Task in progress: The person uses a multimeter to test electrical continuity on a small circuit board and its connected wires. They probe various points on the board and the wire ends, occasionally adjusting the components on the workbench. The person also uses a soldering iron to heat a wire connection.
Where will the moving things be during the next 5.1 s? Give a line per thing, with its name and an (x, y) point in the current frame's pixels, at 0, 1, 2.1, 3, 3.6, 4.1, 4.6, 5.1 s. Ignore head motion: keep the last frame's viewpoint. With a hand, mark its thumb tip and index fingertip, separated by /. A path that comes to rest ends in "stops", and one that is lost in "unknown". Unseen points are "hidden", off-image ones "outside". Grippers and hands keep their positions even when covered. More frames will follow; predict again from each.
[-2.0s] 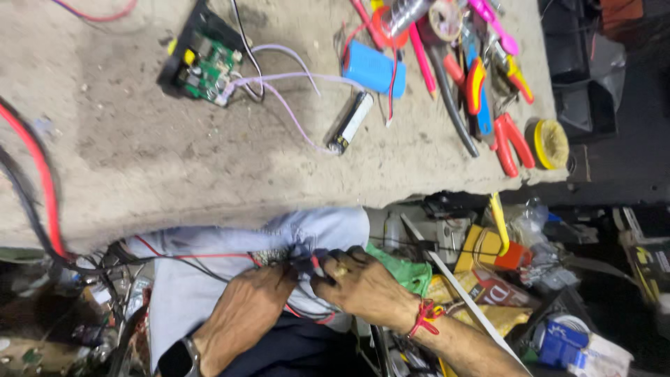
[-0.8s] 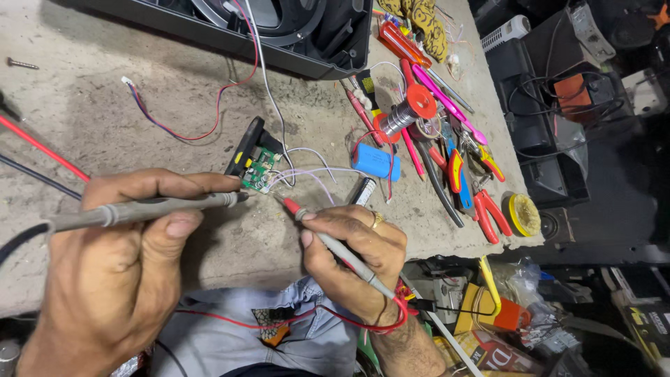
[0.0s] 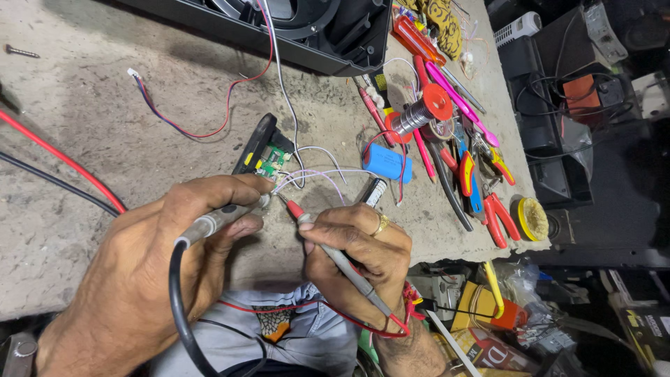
grey multimeter probe with red tip: (340, 262) (336, 266) (338, 274) (338, 275) (343, 259) (344, 254) (348, 242) (342, 238)
grey multimeter probe with black tip: (218, 218) (277, 168) (285, 182) (215, 204) (248, 272) (247, 269) (265, 261) (263, 251)
left hand: (249, 228)/(232, 190) (275, 200)/(251, 172) (284, 210)/(260, 190) (245, 217)/(225, 192) (270, 250)/(265, 223) (277, 255)/(264, 223) (259, 253)/(259, 227) (256, 251)/(259, 221)
right hand: (311, 237)/(305, 227) (304, 239)/(299, 228) (303, 242)/(301, 236) (310, 247)/(321, 238) (310, 243)/(316, 229) (312, 238)/(317, 223) (309, 236)/(301, 216) (307, 233)/(298, 212)

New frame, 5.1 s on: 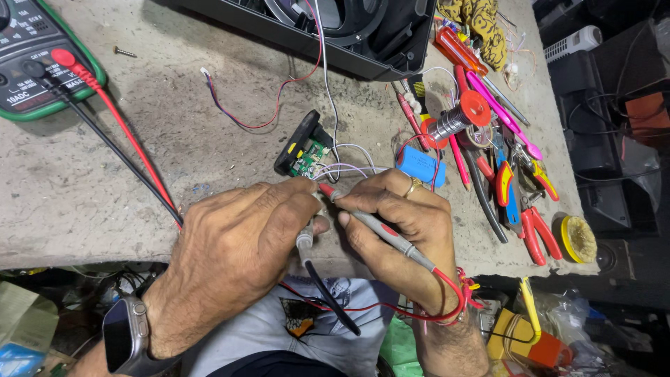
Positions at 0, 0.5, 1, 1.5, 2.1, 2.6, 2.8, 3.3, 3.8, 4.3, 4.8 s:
grey multimeter probe with red tip: (379, 228) (377, 225) (460, 259) (394, 362) (376, 346) stops
grey multimeter probe with black tip: (306, 232) (296, 234) (274, 227) (324, 292) (356, 322) stops
green circuit board with black panel: (306, 153) (306, 153) (306, 153) (306, 153) (306, 153) (338, 137) (328, 139) (317, 129) (314, 139) (316, 145) (312, 155)
black cylindrical battery: (411, 197) (411, 197) (411, 197) (411, 197) (411, 197) (411, 197) (411, 197) (411, 197) (404, 164) (391, 141) (383, 149)
lilac wire with a free end: (361, 150) (361, 150) (361, 150) (361, 150) (361, 150) (370, 142) (359, 156) (373, 138) (373, 138) (368, 171) (362, 210)
left hand: (301, 230)/(307, 200) (306, 227)/(303, 206) (292, 226)/(290, 198) (334, 336)/(342, 310) (328, 259)/(340, 223) (308, 144)/(305, 118) (301, 145)/(293, 123) (304, 145)/(286, 146) (309, 160)/(293, 171) (308, 167)/(289, 174) (301, 177)/(287, 156)
right hand: (346, 219)/(340, 199) (349, 223)/(339, 199) (421, 238)/(432, 223) (383, 363)/(383, 345) (462, 232)/(475, 223) (378, 150)/(386, 133) (369, 163)/(376, 152) (408, 234)/(400, 212) (360, 189)/(359, 165) (365, 165)/(367, 152) (361, 259)/(340, 250)

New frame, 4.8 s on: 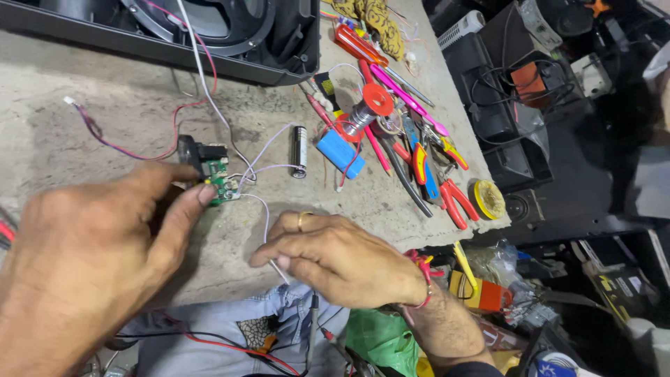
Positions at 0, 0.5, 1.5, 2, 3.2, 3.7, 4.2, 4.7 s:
green circuit board with black panel: (207, 174) (194, 176) (194, 176) (196, 174) (211, 176) stops
lilac wire with a free end: (267, 218) (255, 203) (256, 196) (262, 195) (263, 171) stops
left hand: (200, 198)/(182, 179) (222, 267)/(209, 230) (220, 265)/(218, 247) (169, 198)/(140, 161) (203, 224)/(203, 132) stops
right hand: (282, 265)/(259, 261) (256, 241)/(255, 223) (255, 247)/(254, 233) (263, 231)/(263, 220) (250, 201)/(241, 185) (247, 205)/(236, 186) stops

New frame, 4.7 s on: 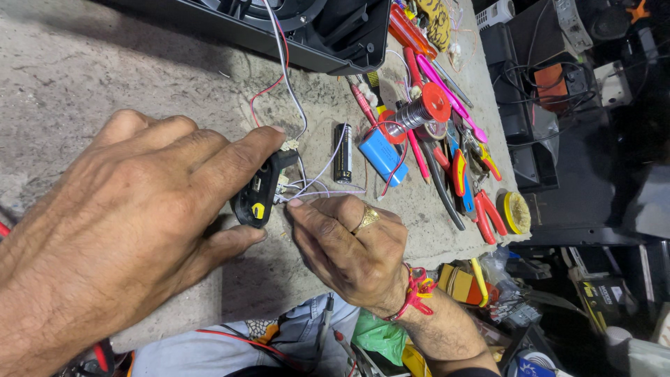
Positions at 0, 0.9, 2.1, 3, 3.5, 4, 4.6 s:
left hand: (254, 242)/(266, 133) (256, 242)/(266, 134) (254, 244)/(261, 134) (250, 244)/(261, 134) (248, 244)/(262, 133) (250, 243)/(260, 133) (244, 233)/(242, 117)

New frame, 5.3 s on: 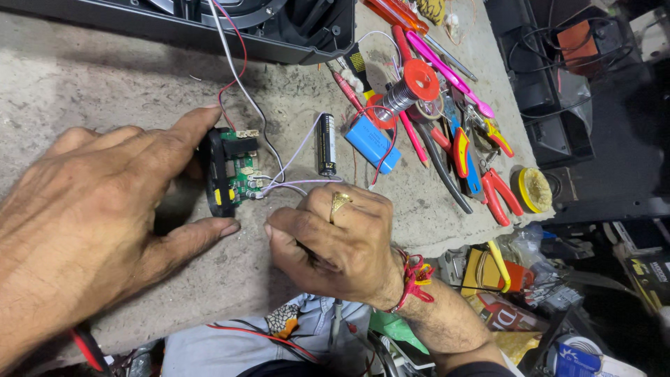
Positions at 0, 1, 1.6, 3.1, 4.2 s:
lilac wire with a free end: (299, 190) (283, 231) (306, 188) (277, 192) (280, 189)
right hand: (277, 224)/(279, 225) (258, 267)/(268, 225) (292, 227)/(290, 212) (262, 224)/(265, 216) (261, 223)/(268, 220)

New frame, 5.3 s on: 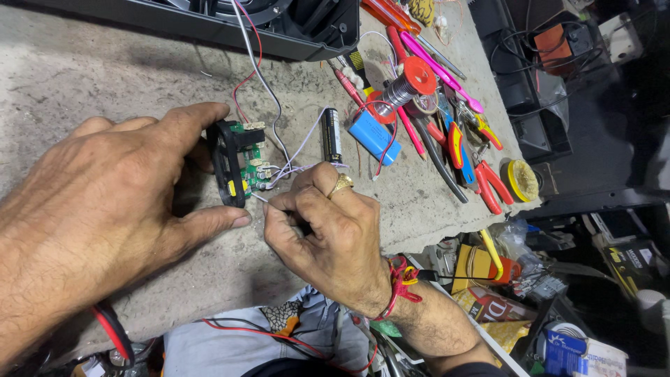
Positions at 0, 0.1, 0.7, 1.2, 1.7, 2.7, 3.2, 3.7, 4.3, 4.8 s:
grey multimeter probe with red tip: (365, 332) (365, 332) (365, 332) (365, 332) (365, 332) (366, 355) (263, 363) (138, 151) (130, 210) (132, 214)
grey multimeter probe with black tip: (337, 327) (337, 327) (337, 327) (337, 327) (337, 327) (368, 300) (382, 287) (567, 265) (393, 209) (383, 196)
green circuit board with black panel: (239, 162) (240, 163) (238, 164) (239, 161) (247, 160) (271, 172) (271, 172) (271, 172) (252, 160) (249, 157)
lilac wire with a free end: (288, 179) (288, 179) (289, 180) (324, 186) (332, 181) stops
left hand: (232, 220)/(206, 115) (234, 220)/(207, 113) (231, 222)/(205, 111) (235, 213)/(202, 107) (239, 214)/(194, 96) (363, 355)/(381, 320) outside/(296, 353) (258, 173)/(272, 137) (237, 213)/(249, 185) (235, 217)/(247, 184)
right hand: (273, 209)/(283, 207) (274, 208)/(283, 207) (275, 205)/(284, 202) (320, 234)/(315, 220) (398, 280)/(389, 257) (391, 344)/(386, 336) (386, 337)/(383, 325) (550, 250)/(569, 233) (349, 218)/(355, 197) (342, 201)/(348, 185)

